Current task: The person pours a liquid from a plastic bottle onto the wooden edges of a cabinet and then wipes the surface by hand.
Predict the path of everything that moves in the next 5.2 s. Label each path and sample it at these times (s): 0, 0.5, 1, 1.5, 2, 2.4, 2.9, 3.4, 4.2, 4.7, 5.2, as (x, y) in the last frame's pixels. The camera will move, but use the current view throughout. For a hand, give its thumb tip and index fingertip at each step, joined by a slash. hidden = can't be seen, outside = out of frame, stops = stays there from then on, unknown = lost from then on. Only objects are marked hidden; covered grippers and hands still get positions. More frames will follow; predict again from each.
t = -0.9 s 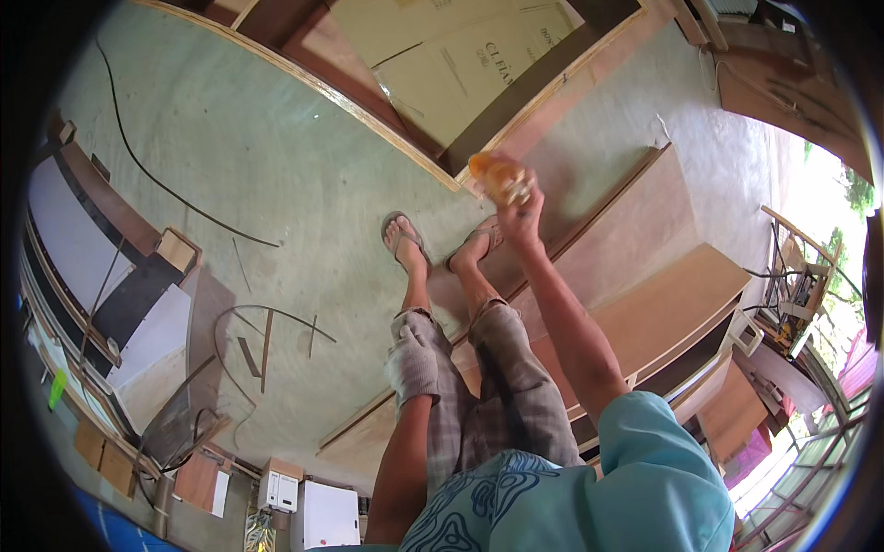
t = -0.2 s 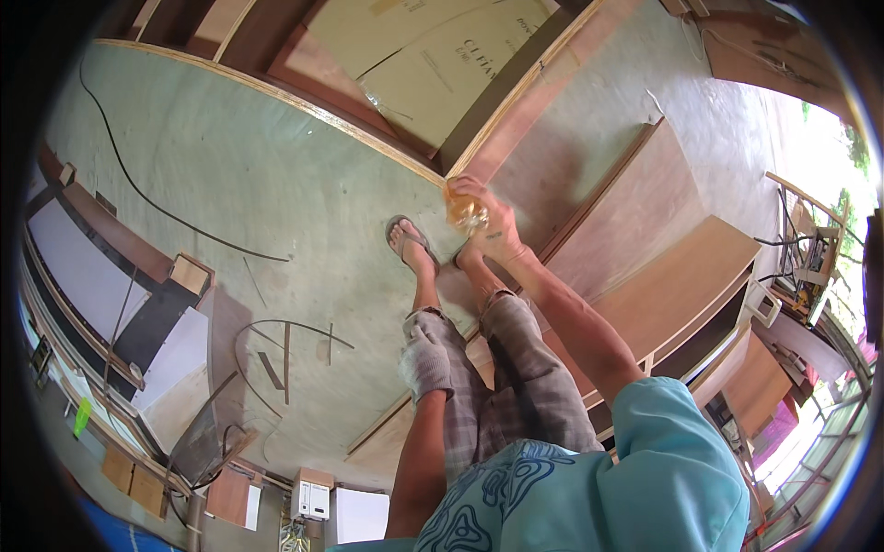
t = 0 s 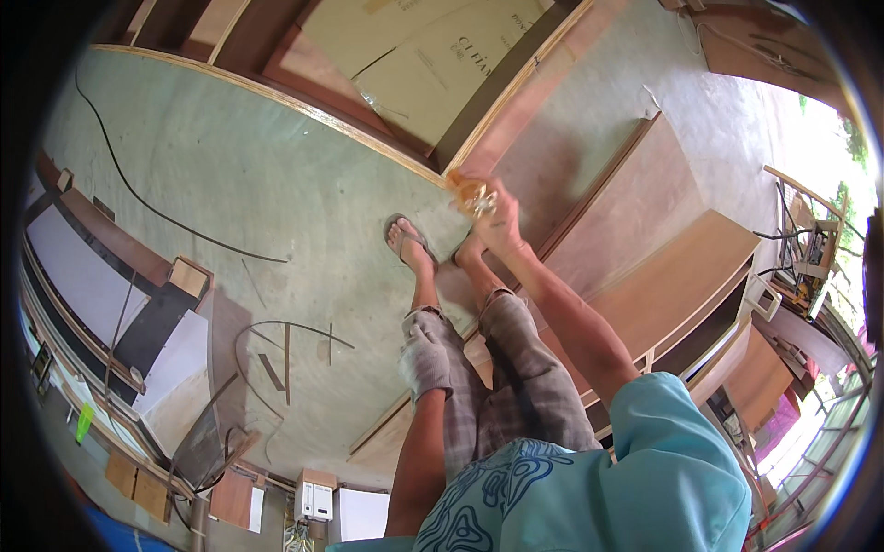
plastic bottle of amber liquid: (472, 196) (475, 195) (471, 204) (523, 131) (565, 61) (615, 18) outside (577, 208) (322, 529) (185, 502) (111, 484)
left hand: (429, 331)/(417, 327) (428, 332)/(416, 327) (424, 332)/(414, 331) (420, 325)/(410, 327) (389, 295)/(387, 299) (429, 369)/(424, 372) (468, 355)/(460, 361) (460, 352)/(449, 346) (339, 528)/(307, 504) (186, 483)/(191, 482) (106, 466)/(115, 472)
right hand: (462, 202)/(470, 178) (453, 212)/(463, 187) (461, 205)/(463, 179) (504, 142)/(511, 123) (543, 70)/(563, 55) (582, 13)/(598, 6) outside (577, 165)/(565, 182) (302, 461)/(311, 502) (207, 143)/(221, 118) (268, 94)/(278, 107)

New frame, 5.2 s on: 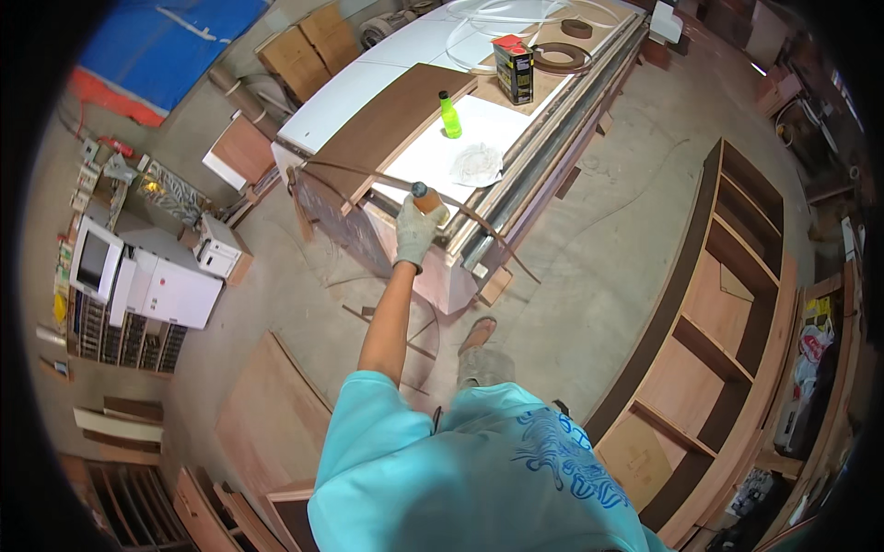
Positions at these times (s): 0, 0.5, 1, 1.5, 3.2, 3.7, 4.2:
plastic bottle of amber liquid: (430, 204) (414, 148) (426, 151) hidden hidden hidden hidden
left hand: (447, 209)/(425, 200) (431, 151)/(419, 149) (452, 168)/(437, 158) (512, 441)/(546, 459) unknown
right hand: (612, 470)/(605, 472) (557, 465)/(553, 466) (611, 453)/(612, 402) (527, 495)/(569, 447) unknown

